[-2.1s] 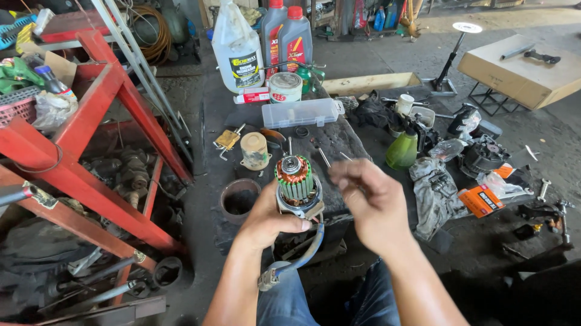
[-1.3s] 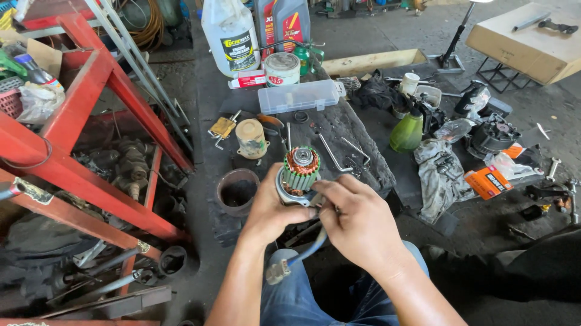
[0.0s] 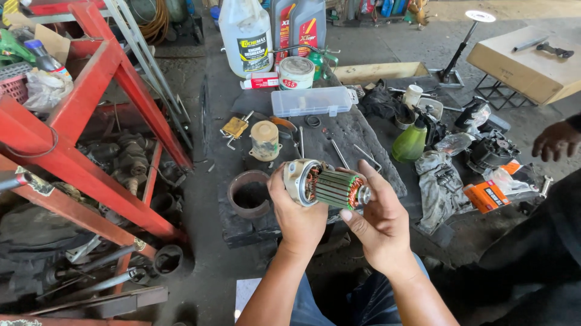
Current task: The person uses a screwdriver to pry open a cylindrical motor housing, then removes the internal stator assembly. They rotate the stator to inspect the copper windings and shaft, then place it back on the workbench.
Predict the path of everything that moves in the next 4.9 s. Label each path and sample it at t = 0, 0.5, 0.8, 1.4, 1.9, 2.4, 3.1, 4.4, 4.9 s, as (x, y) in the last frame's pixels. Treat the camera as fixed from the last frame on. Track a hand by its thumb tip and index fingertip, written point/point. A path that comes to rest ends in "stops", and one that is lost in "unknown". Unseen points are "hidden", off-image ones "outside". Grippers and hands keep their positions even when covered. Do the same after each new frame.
motor armature assembly with copper windings and cable: (325, 186) (325, 181) (324, 181) (307, 174) (270, 152) (264, 154) (260, 151) (255, 157) (261, 154)
left hand: (326, 187)/(284, 169) (330, 184)/(289, 170) (332, 184)/(288, 168) (330, 189)/(279, 159) (295, 181)/(255, 143) (287, 180)/(258, 144) (283, 175)/(249, 145) (280, 175)/(240, 147) (284, 171)/(244, 147)
right hand: (344, 214)/(360, 166) (346, 203)/(356, 159) (345, 203)/(352, 160) (328, 192)/(328, 148) (282, 157)/(268, 122) (275, 159)/(264, 126) (282, 173)/(269, 164) (276, 195)/(266, 172) (278, 190)/(262, 169)

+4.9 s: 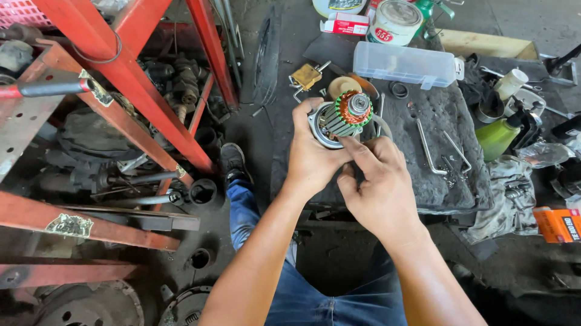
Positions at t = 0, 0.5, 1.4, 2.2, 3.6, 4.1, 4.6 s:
motor armature assembly with copper windings and cable: (340, 120) (334, 115) (337, 131) (346, 138) (347, 120) (345, 119) (338, 111)
left hand: (362, 146)/(319, 104) (366, 148)/(326, 105) (359, 162)/(331, 108) (363, 165)/(338, 110) (364, 150)/(330, 107) (365, 148)/(326, 107) (361, 139)/(318, 104)
right hand: (350, 168)/(341, 138) (353, 173)/(344, 149) (321, 257)/(308, 251) (311, 265)/(299, 259) (329, 238)/(320, 223) (369, 158)/(351, 138) (363, 177)/(362, 152)

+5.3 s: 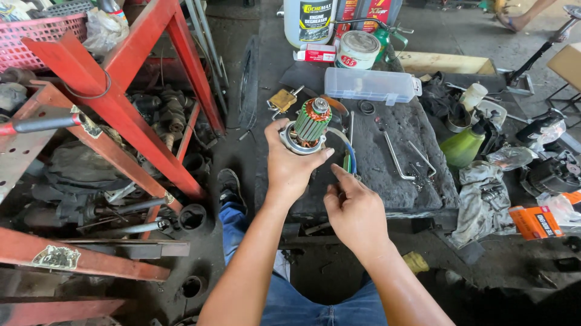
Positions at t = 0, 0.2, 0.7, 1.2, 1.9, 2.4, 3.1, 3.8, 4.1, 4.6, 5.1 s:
right hand: (332, 186)/(330, 165) (332, 185)/(329, 164) (329, 184)/(326, 162) (339, 160)/(332, 148) (337, 121)/(338, 123) (322, 265)/(326, 270) (315, 295)/(321, 291) (308, 293)/(315, 290) (313, 291)/(319, 288) stops

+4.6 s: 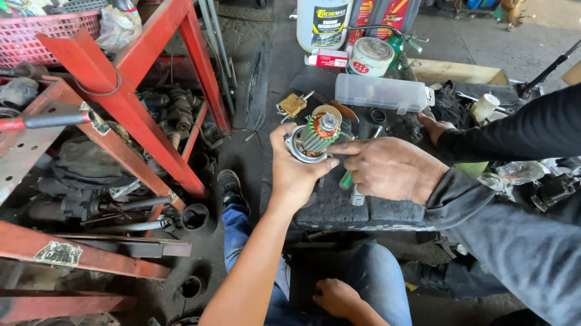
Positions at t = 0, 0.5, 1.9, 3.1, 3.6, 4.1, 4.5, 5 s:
motor armature assembly with copper windings and cable: (314, 138) (309, 139) (314, 131) (318, 144) (318, 145) (329, 153) (328, 155) (320, 156)
left hand: (334, 162)/(297, 129) (333, 162)/(296, 129) (335, 162)/(306, 133) (333, 177)/(314, 131) (333, 177)/(315, 131) (341, 177)/(317, 136) (340, 181)/(318, 136) (330, 188)/(322, 137)
right hand: (314, 298)/(320, 296) (314, 297)/(321, 295) (323, 296)/(328, 294) (324, 296)/(329, 294) (323, 296)/(329, 294) (319, 293)/(322, 286) (340, 227)/(341, 220) (347, 210)/(357, 180)

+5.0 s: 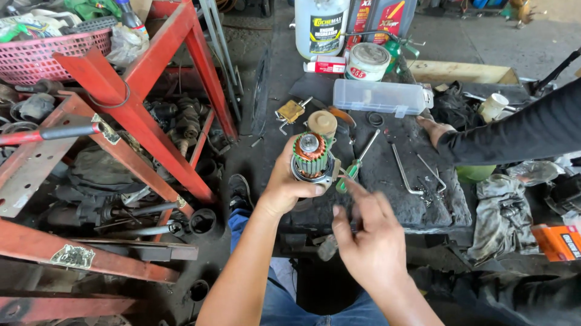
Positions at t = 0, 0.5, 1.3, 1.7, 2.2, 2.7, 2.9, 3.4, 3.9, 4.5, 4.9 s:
motor armature assembly with copper windings and cable: (311, 159) (307, 154) (306, 153) (311, 154) (314, 156) (314, 157) (311, 153) (311, 151) stops
left hand: (321, 190)/(314, 141) (309, 190)/(325, 148) (307, 188)/(323, 147) (313, 190)/(321, 147) (317, 191)/(321, 140) (322, 189)/(321, 145) (318, 185)/(321, 143) (317, 185)/(319, 142) (327, 183)/(323, 140) (323, 187)/(324, 140) (321, 186)/(324, 140)
right hand: (337, 211)/(346, 182) (322, 204)/(336, 170) (318, 204)/(334, 169) (322, 205)/(336, 170) (326, 205)/(339, 170) (325, 166)/(310, 121) (315, 149)/(302, 118) (311, 157)/(300, 116) (321, 152)/(313, 113) (314, 154)/(308, 120) (313, 154)/(314, 113)

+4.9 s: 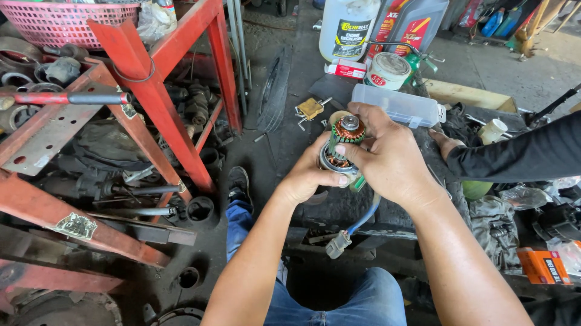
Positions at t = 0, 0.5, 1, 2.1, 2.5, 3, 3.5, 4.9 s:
left hand: (344, 179)/(350, 137) (344, 181)/(350, 130) (340, 185)/(350, 135) (340, 186)/(350, 137) (346, 187)/(350, 136) (352, 184)/(348, 136) (356, 180)/(345, 135) (354, 172)/(340, 131)
right hand: (344, 147)/(349, 109) (336, 150)/(346, 116) (332, 155)/(348, 120) (337, 159)/(343, 121) (345, 165)/(342, 121) (355, 160)/(349, 119) (354, 157)/(357, 115) (350, 144)/(351, 111)

